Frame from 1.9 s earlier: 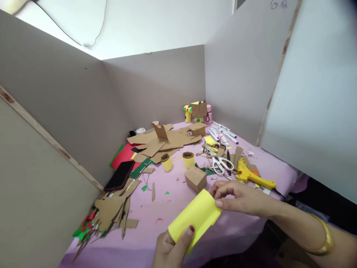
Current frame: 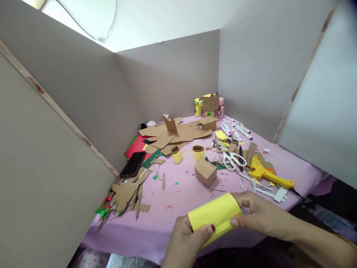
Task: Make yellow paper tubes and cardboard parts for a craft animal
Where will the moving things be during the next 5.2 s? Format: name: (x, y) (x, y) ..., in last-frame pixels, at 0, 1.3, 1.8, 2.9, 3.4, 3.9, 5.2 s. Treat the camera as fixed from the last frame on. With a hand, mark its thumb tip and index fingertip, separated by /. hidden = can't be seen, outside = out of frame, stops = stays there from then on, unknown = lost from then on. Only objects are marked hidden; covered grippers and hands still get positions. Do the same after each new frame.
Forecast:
yellow paper tube: (215, 219) (213, 215) (214, 217) (202, 212) (199, 227) (206, 214) (204, 214)
left hand: (218, 226)/(222, 216) (219, 226)/(214, 212) (215, 231)/(220, 210) (180, 213)/(191, 203) (171, 214)/(188, 199) (164, 201)/(178, 191) (201, 217)/(200, 210)
right hand: (229, 225)/(219, 222) (225, 227)/(213, 216) (229, 224)/(214, 216) (231, 229)/(218, 226) unknown

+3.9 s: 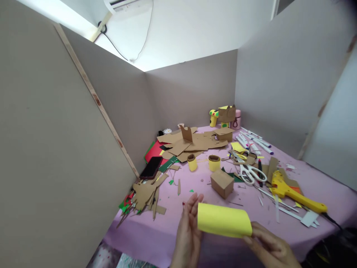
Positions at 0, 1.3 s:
left hand: (184, 202)/(196, 195) (219, 222)/(217, 216)
right hand: (242, 235)/(236, 231) (239, 222)/(228, 211)

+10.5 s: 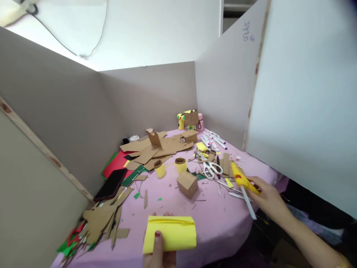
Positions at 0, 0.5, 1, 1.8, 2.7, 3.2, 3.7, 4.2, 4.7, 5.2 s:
yellow paper tube: (170, 234) (182, 241) (193, 265) (188, 262) outside (189, 265) (192, 251) (197, 243) stops
yellow hot glue gun: (243, 181) (237, 183) stops
left hand: (156, 230)/(149, 215) (163, 233)/(162, 216) (167, 245)/(183, 221) (161, 239)/(180, 221) (170, 242)/(196, 236) (165, 239)/(183, 232) (166, 252)/(164, 226) (187, 253)/(181, 240) (193, 255)/(186, 240) (191, 251)/(188, 237)
right hand: (243, 190)/(241, 183) (237, 191)/(233, 177) outside/(179, 232) outside/(185, 254) outside/(182, 248) outside unknown

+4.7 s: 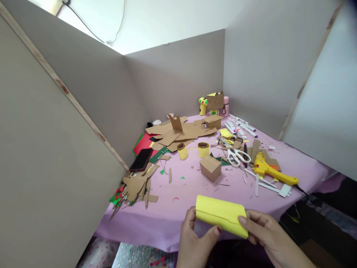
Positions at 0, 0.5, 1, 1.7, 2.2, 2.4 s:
left hand: (218, 223)/(210, 210) (216, 220)/(212, 209) (209, 217)/(214, 211) (205, 216)/(212, 209) (200, 209)/(211, 217) (197, 208)/(204, 218)
right hand: (235, 216)/(247, 234) (234, 221)/(237, 232) (234, 222)/(240, 237) (236, 217)/(242, 230) (235, 212)/(240, 225) (236, 212)/(241, 222)

